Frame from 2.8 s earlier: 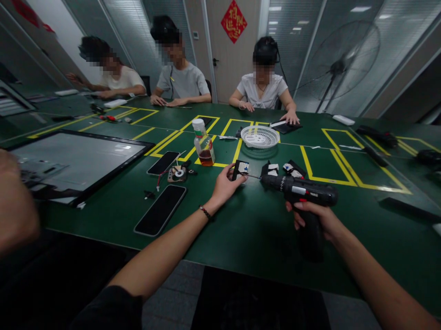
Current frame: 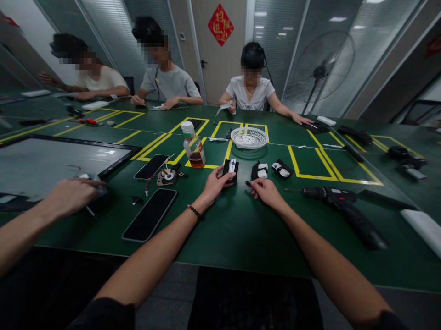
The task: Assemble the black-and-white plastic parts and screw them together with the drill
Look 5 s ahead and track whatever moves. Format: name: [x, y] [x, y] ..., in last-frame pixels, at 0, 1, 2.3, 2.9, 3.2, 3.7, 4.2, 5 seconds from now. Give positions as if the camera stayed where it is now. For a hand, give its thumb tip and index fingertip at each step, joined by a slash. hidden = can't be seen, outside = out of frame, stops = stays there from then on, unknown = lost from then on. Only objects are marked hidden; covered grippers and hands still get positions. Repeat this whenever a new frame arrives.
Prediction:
black-and-white plastic part: [230, 171] [242, 175] stops
left hand: [233, 174]/[228, 166] [243, 184]/[239, 169] [246, 188]/[240, 168] stops
right hand: [250, 182]/[250, 187] [253, 179]/[253, 176] [252, 178]/[252, 178] stops

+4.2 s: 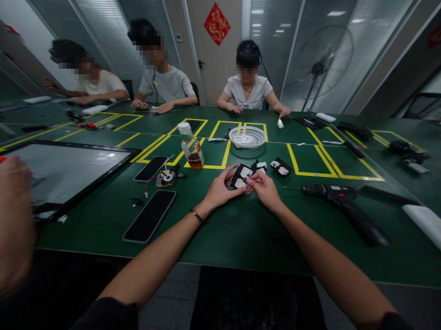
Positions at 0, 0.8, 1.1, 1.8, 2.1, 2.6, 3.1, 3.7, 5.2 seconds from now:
left hand: [245, 190]/[238, 166] [244, 188]/[235, 166] [244, 188]/[235, 166] [244, 187]/[235, 167] [244, 188]/[235, 168] [244, 189]/[237, 168] [244, 191]/[237, 167] [240, 179]/[239, 173] [238, 178]/[232, 167]
right hand: [248, 180]/[251, 182] [250, 178]/[251, 179] [251, 176]/[251, 179] [249, 177]/[250, 180] [248, 178]/[250, 180] [248, 180]/[251, 181] [247, 182]/[252, 182] [245, 181]/[246, 182] [247, 189]/[245, 180]

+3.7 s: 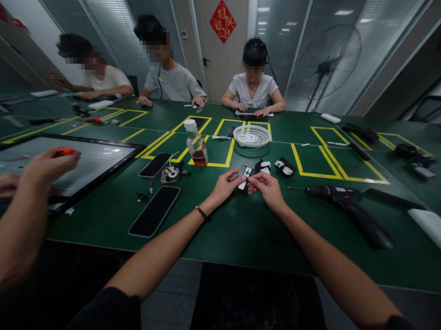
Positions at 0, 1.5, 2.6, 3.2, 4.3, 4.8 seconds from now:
black-and-white plastic part: [243, 177] [239, 172] [236, 167] stops
black-and-white plastic part: [284, 168] [284, 168] [281, 165] [282, 165] [265, 174] [265, 174]
left hand: [245, 177]/[244, 171] [242, 176]/[236, 165] [233, 156]/[226, 143] [235, 160]/[228, 145] [273, 180]/[269, 164] [272, 181]/[267, 164]
right hand: [251, 179]/[251, 180] [251, 187]/[250, 178] [286, 163]/[285, 158] [280, 166]/[283, 159] [279, 182]/[284, 177] [278, 182]/[279, 182]

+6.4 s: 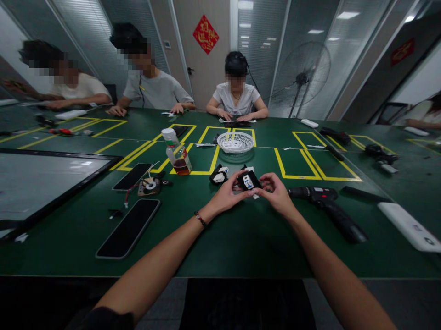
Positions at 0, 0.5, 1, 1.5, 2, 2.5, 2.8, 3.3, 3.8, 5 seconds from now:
black cordless drill: [325, 201] [325, 201] [325, 201] [325, 201] [325, 201] [325, 201] [319, 197] [322, 199] [296, 179] [291, 188]
black-and-white plastic part: [249, 182] [246, 184] [246, 187] [251, 182] [248, 184] [232, 173] [227, 173] [226, 173] [217, 165] [220, 167]
left hand: [253, 193]/[249, 172] [249, 196]/[247, 176] [248, 192]/[248, 178] [250, 189]/[250, 180] [249, 189]/[251, 181] [230, 174]/[236, 173] [226, 172]/[230, 172] [226, 173]/[229, 172] [221, 169]/[218, 161] [226, 171]/[219, 165]
right hand: [255, 191]/[261, 179] [255, 192]/[253, 183] [251, 191]/[248, 183] [256, 185]/[254, 178] [253, 189]/[253, 183] [268, 180]/[270, 169] [307, 194]/[318, 188] [319, 207]/[323, 206] [291, 183]/[280, 185] [284, 192]/[276, 196]

